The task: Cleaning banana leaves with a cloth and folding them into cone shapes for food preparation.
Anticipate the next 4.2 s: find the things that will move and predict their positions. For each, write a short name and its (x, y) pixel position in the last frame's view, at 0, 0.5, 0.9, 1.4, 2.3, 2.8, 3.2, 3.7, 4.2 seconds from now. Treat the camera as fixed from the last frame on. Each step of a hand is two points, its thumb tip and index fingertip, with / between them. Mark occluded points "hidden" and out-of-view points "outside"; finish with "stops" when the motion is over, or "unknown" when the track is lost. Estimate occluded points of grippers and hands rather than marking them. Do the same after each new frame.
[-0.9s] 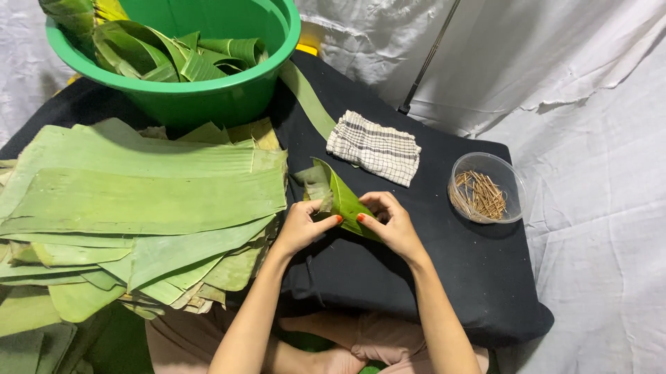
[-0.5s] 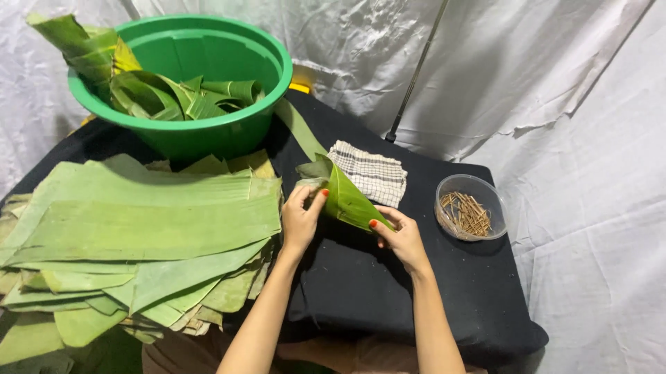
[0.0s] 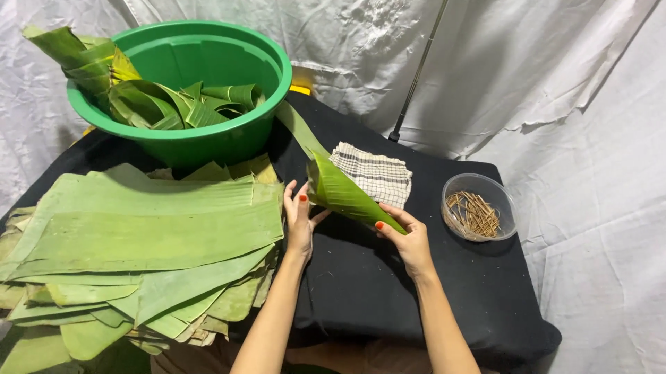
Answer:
green banana leaf cone: (346, 194) (329, 202) (332, 204) (342, 198) (353, 198) (345, 197) (350, 194) (351, 193) (337, 195)
left hand: (304, 190)/(294, 181) (315, 194)/(295, 180) (309, 195)/(314, 183) (340, 207)/(337, 193) (355, 218)/(337, 180) (340, 210)/(317, 177) (340, 210)/(326, 176) (350, 217)/(322, 177) (350, 218)/(303, 175)
right hand: (376, 223)/(382, 203) (372, 230)/(368, 213) (356, 247)/(357, 211) (347, 248)/(364, 200) (356, 235)/(372, 198) (352, 239)/(368, 201) (354, 238)/(373, 199) (352, 238)/(372, 200) (350, 242)/(362, 205)

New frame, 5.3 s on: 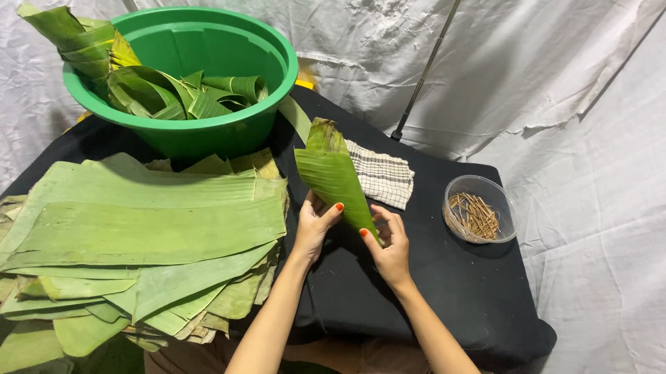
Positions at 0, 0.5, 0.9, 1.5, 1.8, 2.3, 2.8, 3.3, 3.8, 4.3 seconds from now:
green banana leaf cone: (336, 184) (343, 183) (335, 191) (340, 194) (341, 194) (352, 192) (357, 192) (349, 192) (342, 191) (340, 188)
left hand: (351, 214)/(323, 182) (350, 213)/(325, 183) (347, 207)/(323, 183) (331, 201)/(315, 187) (332, 207)/(312, 188) (337, 201)/(330, 194) (341, 204)/(336, 202) (336, 200)/(326, 187) (332, 203)/(323, 188) (335, 197)/(293, 182)
right hand: (357, 234)/(371, 206) (357, 234)/(369, 206) (354, 234)/(365, 206) (377, 224)/(384, 206) (395, 219)/(396, 207) (408, 216)/(417, 210) (410, 214)/(414, 205) (398, 220)/(408, 215) (398, 218)/(396, 206) (390, 222)/(394, 213)

